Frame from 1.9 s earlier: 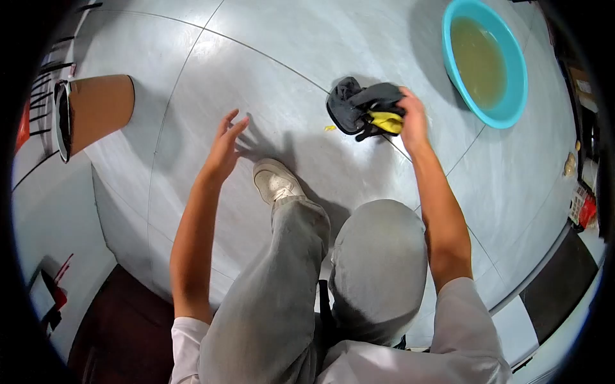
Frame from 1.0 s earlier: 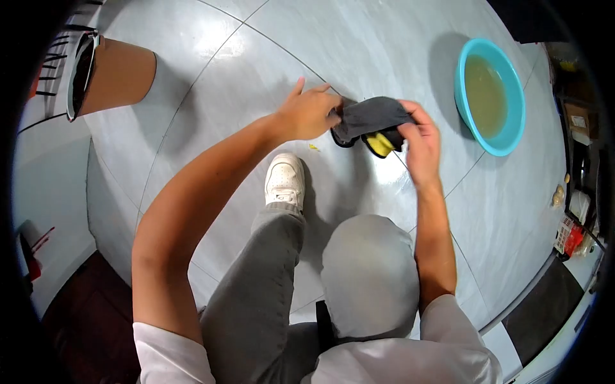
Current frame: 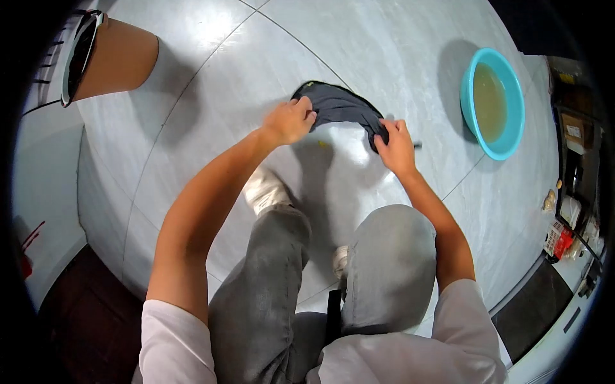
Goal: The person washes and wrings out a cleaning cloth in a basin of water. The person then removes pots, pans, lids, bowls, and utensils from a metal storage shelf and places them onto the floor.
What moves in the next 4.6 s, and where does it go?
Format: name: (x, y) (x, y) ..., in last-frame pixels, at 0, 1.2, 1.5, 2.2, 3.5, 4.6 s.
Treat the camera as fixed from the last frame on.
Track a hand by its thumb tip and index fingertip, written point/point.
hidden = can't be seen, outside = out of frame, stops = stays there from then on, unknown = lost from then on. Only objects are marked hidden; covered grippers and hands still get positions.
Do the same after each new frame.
grey and yellow cleaning cloth: (341, 108) (353, 226) (267, 260) hidden hidden (555, 122)
left hand: (312, 116)/(307, 110) (353, 228)/(360, 219) (248, 280)/(259, 265) unknown
right hand: (378, 138)/(382, 122) (350, 236)/(341, 226) (259, 286)/(253, 262) unknown

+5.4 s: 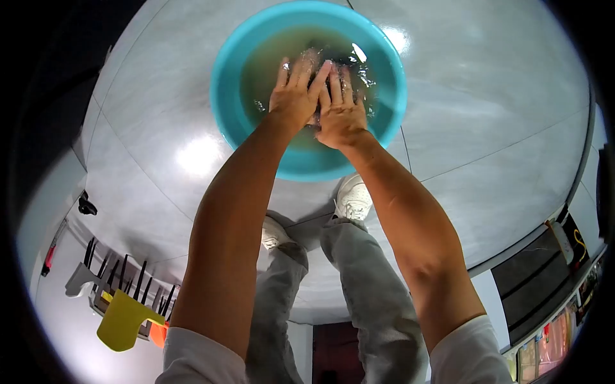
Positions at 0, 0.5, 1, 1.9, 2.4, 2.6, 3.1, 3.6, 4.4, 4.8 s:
grey and yellow cleaning cloth: (327, 69) (326, 100) (321, 113) (323, 171) (305, 132) (269, 120) (268, 115) (310, 159) (309, 139) (254, 125)
left hand: (313, 107)/(326, 62) (308, 122)/(324, 65) (311, 108)/(317, 59) (291, 106)/(297, 93) (318, 126)/(319, 83) (316, 129)/(316, 100) (318, 129)/(316, 103) (291, 127)/(303, 103) (308, 124)/(305, 75) (310, 125)/(301, 89)
right hand: (316, 120)/(323, 75) (321, 133)/(322, 87) (330, 123)/(324, 77) (339, 135)/(349, 113) (322, 129)/(333, 89) (322, 137)/(328, 101) (317, 129)/(329, 92) (329, 138)/(334, 106) (313, 126)/(314, 77) (307, 133)/(306, 84)

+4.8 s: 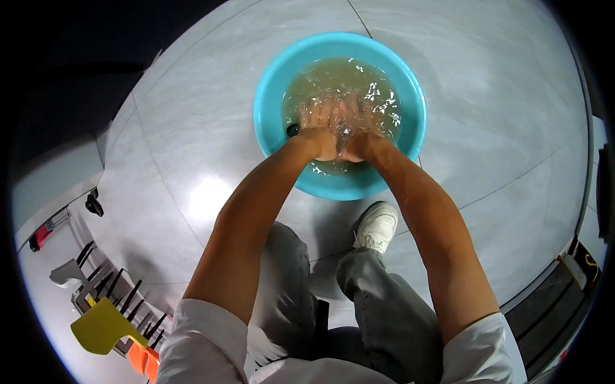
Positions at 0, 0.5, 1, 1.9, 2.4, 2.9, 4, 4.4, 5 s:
grey and yellow cleaning cloth: (294, 130) (337, 128) (341, 140) (317, 115) (324, 154) (338, 177) (320, 155) (335, 158) (293, 171)
left hand: (336, 153)/(330, 121) (316, 141)/(326, 105) (339, 141)/(330, 129) (268, 108)/(253, 93) (306, 130)/(302, 107) (334, 184)/(341, 152) (241, 133)/(218, 114) (232, 114)/(211, 96) (227, 118)/(208, 104)
right hand: (334, 157)/(336, 114) (346, 142)/(354, 109) (356, 136)/(353, 117) (383, 123)/(385, 102) (364, 154)/(353, 140) (335, 165)/(344, 152) (430, 139)/(438, 121) (438, 157)/(450, 142) (371, 202)/(345, 179)

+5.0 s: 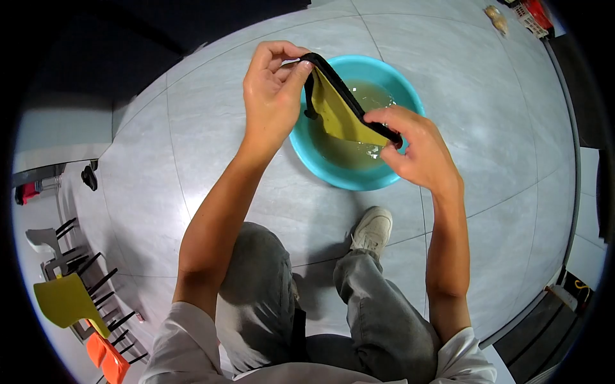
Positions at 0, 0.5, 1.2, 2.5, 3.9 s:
grey and yellow cleaning cloth: (341, 108) (340, 104) (360, 104) (372, 115) (396, 93)
left hand: (307, 64)/(300, 50) (312, 71)/(305, 59) (294, 66)/(284, 56) (339, 77)/(339, 64) (397, 50)/(388, 35)
right hand: (390, 145)/(374, 123) (384, 141)/(375, 120) (413, 104)/(416, 95) (425, 86)/(432, 94) (408, 91)/(409, 92)

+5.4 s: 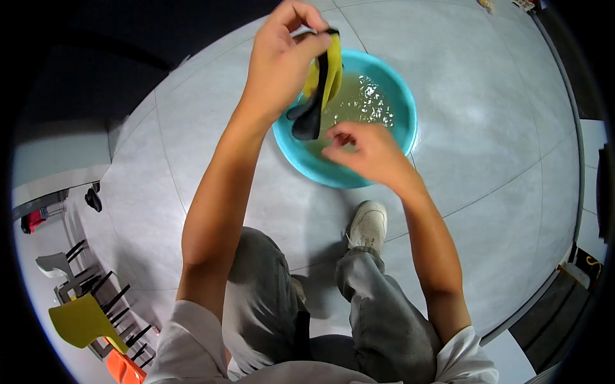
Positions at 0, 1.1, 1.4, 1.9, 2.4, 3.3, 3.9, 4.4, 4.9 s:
grey and yellow cleaning cloth: (320, 84) (333, 66) (330, 83) (330, 102) (337, 107) (331, 104) (331, 104) (343, 88) (343, 83)
left hand: (322, 38)/(315, 26) (271, 30)/(256, 28) (276, 40)/(260, 37) (321, 78)/(307, 65) (336, 104)/(330, 62) (332, 90)/(332, 79) (318, 106)/(318, 80) (342, 132)/(330, 77) (348, 117)/(346, 104)
right hand: (333, 152)/(335, 133) (395, 63)/(393, 57) (405, 67)/(406, 59) (351, 96)/(353, 78) (327, 96)/(344, 64) (370, 64)/(353, 72) (341, 121)/(344, 93) (353, 76)/(357, 76) (346, 73)/(349, 63)

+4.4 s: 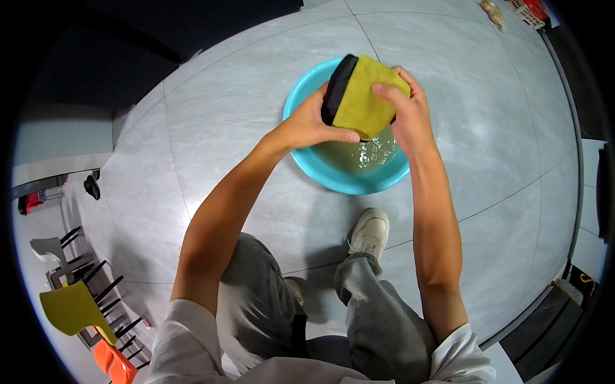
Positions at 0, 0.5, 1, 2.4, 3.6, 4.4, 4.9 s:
grey and yellow cleaning cloth: (363, 96) (362, 90) (359, 98) (353, 116) (362, 110) (359, 125) (376, 125)
left hand: (359, 139)/(349, 83) (363, 124)/(361, 111) (356, 100)/(366, 94) (346, 115)/(346, 109) (375, 129)/(372, 120) (352, 133)/(360, 116) (364, 128)/(370, 122)
right hand: (375, 85)/(378, 86) (368, 81)/(370, 72) (373, 108)/(381, 105) (353, 119)/(357, 109) (364, 101)/(365, 95) (365, 132)/(354, 105) (359, 154)/(352, 142)

